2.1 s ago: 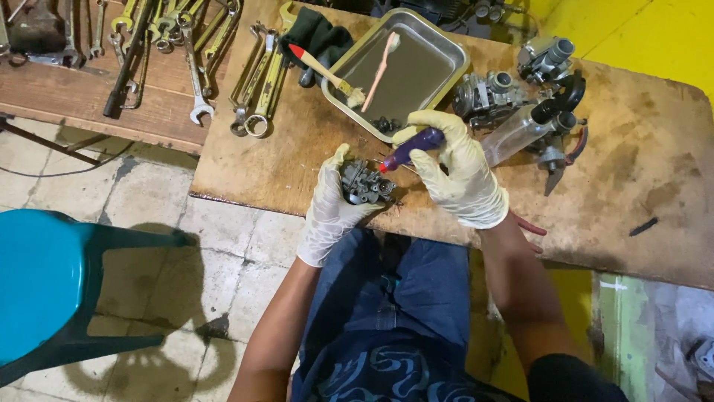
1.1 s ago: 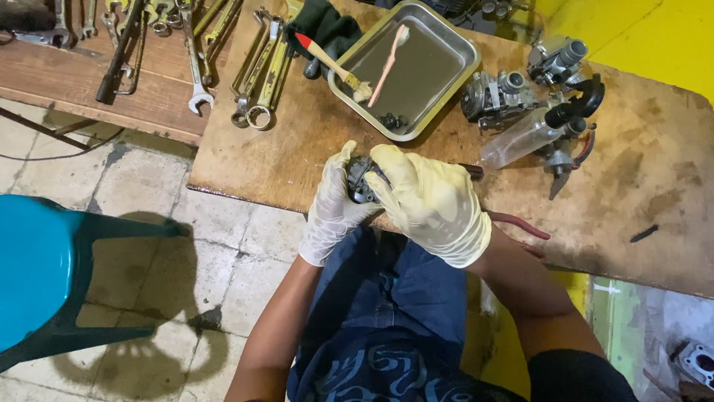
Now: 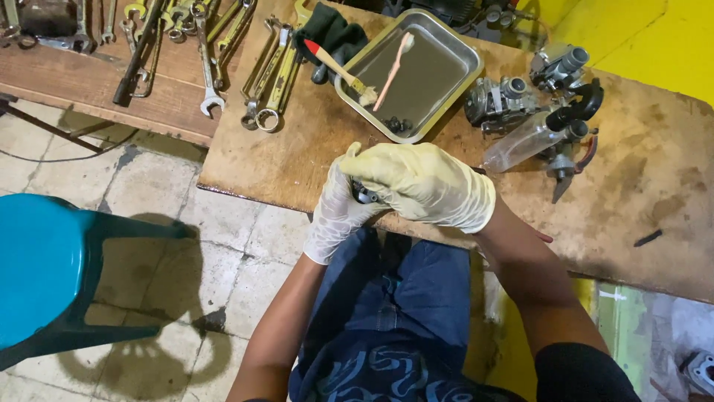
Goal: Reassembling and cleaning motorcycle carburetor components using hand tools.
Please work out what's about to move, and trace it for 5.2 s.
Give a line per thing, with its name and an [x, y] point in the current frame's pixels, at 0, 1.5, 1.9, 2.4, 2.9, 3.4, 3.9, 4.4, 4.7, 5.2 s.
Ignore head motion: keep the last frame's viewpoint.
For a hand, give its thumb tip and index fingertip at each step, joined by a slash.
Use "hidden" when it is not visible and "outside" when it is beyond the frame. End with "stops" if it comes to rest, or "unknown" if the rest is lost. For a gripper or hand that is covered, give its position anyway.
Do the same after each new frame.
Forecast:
small grey carburetor body: [365, 191] hidden [363, 172] stops
left hand: [394, 199]/[362, 155] [384, 192]/[353, 142] [384, 198]/[355, 141] [390, 200]/[355, 143] [390, 199]/[355, 142] [385, 197]/[354, 143] [387, 197]/[356, 142] [391, 204]/[354, 142] [387, 198]/[354, 141] [384, 186]/[354, 141]
right hand: [373, 180]/[346, 164] [343, 207]/[353, 195] [385, 160]/[375, 177] [357, 195]/[373, 211] [358, 188]/[385, 216] [371, 194]/[367, 192] [364, 186]/[364, 190] [357, 193]/[366, 208] [354, 219]/[376, 237] [360, 209]/[357, 181]

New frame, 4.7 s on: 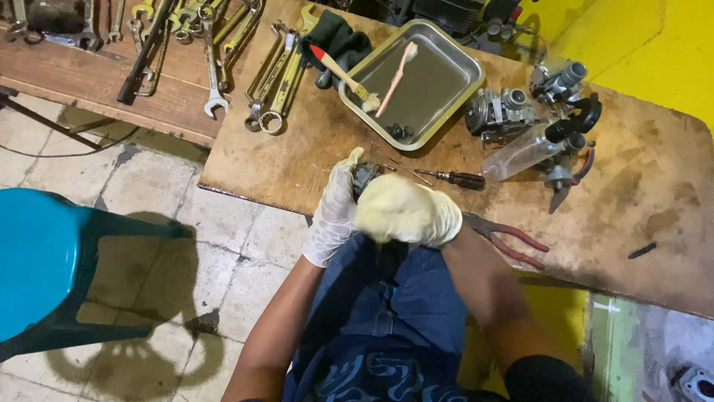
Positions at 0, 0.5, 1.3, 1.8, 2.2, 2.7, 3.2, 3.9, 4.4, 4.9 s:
small grey carburetor body: [366, 179] [366, 176] [374, 187] [370, 185] [372, 186] [374, 188] [367, 191] [367, 194] [368, 187] [365, 185]
right hand: [357, 223]/[378, 241] [365, 213]/[362, 185] [386, 216]/[381, 183] [379, 230]/[385, 195] [375, 188]/[391, 180] [383, 196]/[391, 180] [360, 204]/[353, 171] [378, 204]/[356, 178] [385, 198]/[372, 170] [384, 177]/[376, 187]

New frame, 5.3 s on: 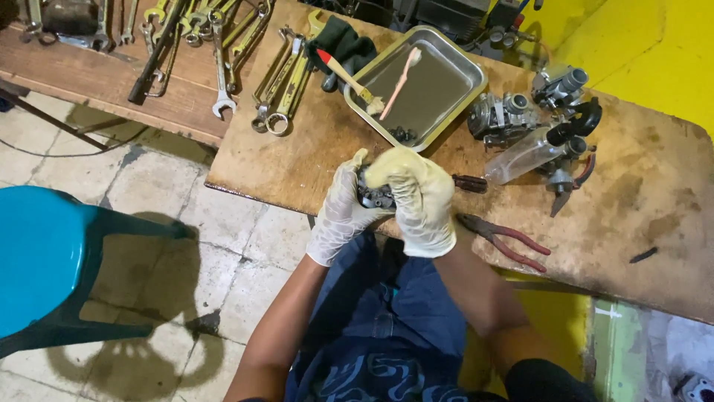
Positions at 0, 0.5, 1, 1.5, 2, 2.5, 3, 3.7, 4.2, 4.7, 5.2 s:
small grey carburetor body: [375, 191] [371, 187] [375, 189] [373, 187] [371, 185] [372, 188] [372, 171] [370, 185] [372, 184] stops
left hand: [401, 210]/[364, 147] [394, 210]/[365, 149] [403, 213]/[367, 148] [401, 209]/[366, 147] [399, 210]/[366, 148] [399, 210]/[364, 147] [393, 200]/[363, 148] [395, 198]/[364, 147] [395, 206]/[368, 149] [387, 208]/[370, 158] [388, 205]/[373, 162]
right hand: [360, 211]/[366, 228] [345, 232]/[346, 239] [373, 229]/[367, 226] [371, 192]/[368, 201] [381, 186]/[393, 218] [372, 169]/[370, 187] [344, 206]/[353, 218] [378, 191]/[375, 194] [369, 187]/[405, 216] [395, 180]/[400, 227] [379, 182]/[411, 221]

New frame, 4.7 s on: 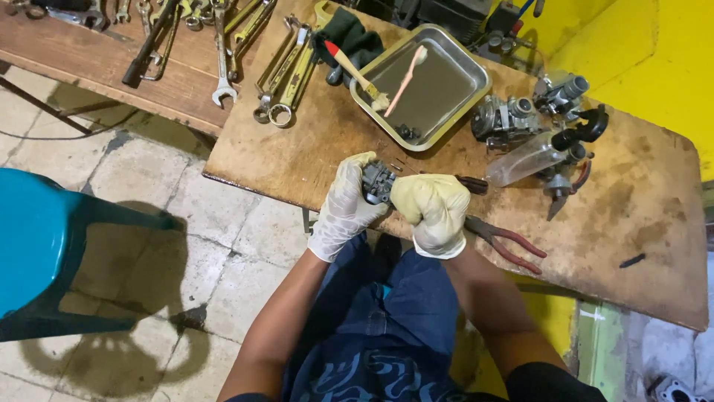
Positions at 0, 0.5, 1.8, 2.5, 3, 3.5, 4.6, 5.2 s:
right hand: [408, 178]/[408, 225] [393, 179]/[420, 219] [416, 168]/[412, 210] [443, 144]/[421, 190] [415, 153]/[407, 201] [386, 163]/[416, 204] [381, 186]/[414, 208] [440, 169]/[419, 211]

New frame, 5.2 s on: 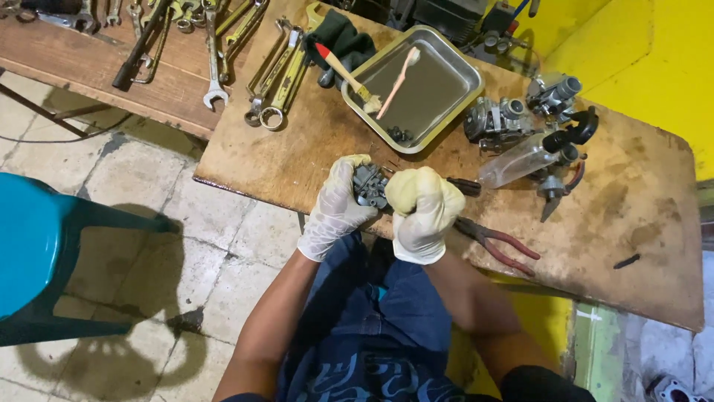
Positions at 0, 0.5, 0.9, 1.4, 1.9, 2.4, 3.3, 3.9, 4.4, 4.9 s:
small grey carburetor body: [371, 186] [367, 189] [367, 187] [363, 187] [360, 176] [361, 188] [362, 187] [364, 183] stops
left hand: [377, 212]/[368, 160] [377, 210]/[368, 163] [377, 209]/[369, 162] [374, 211]/[369, 165] [380, 205]/[367, 163] [376, 210]/[367, 162] [377, 211]/[367, 164] [379, 195]/[369, 161] [381, 204]/[367, 162] [385, 204]/[368, 162]
right hand: [426, 173]/[407, 216] [363, 178]/[397, 211] [372, 166]/[371, 182] [364, 169]/[380, 200] [351, 196]/[385, 208] [357, 190]/[363, 193] [366, 171]/[368, 186] [374, 164]/[376, 182] [357, 205]/[361, 224] [362, 196]/[383, 217]

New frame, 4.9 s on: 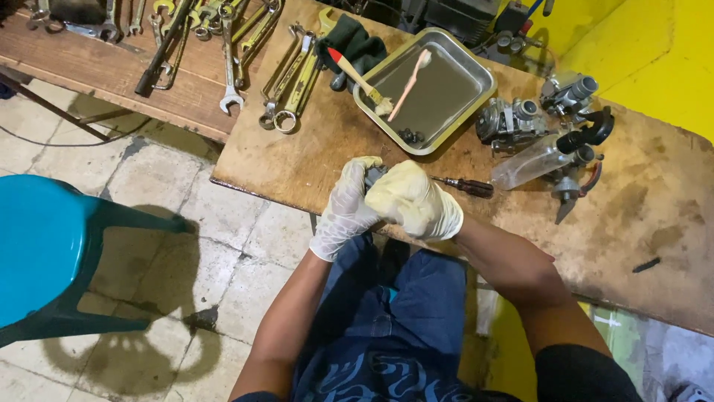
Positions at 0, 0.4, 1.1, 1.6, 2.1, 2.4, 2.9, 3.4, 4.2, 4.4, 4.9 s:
small grey carburetor body: [374, 179] [374, 180] [378, 184] [376, 185] [378, 190] [376, 186] [372, 182] [380, 188] [385, 189] [381, 188] [378, 186]
right hand: [373, 195]/[394, 216] [376, 187]/[384, 202] [362, 204]/[371, 216] [384, 195]/[410, 223] [379, 182]/[409, 205] [383, 195]/[396, 219] [368, 190]/[399, 213] [420, 178]/[408, 216] [413, 167]/[424, 200] [404, 178]/[418, 207] [405, 180]/[399, 208]

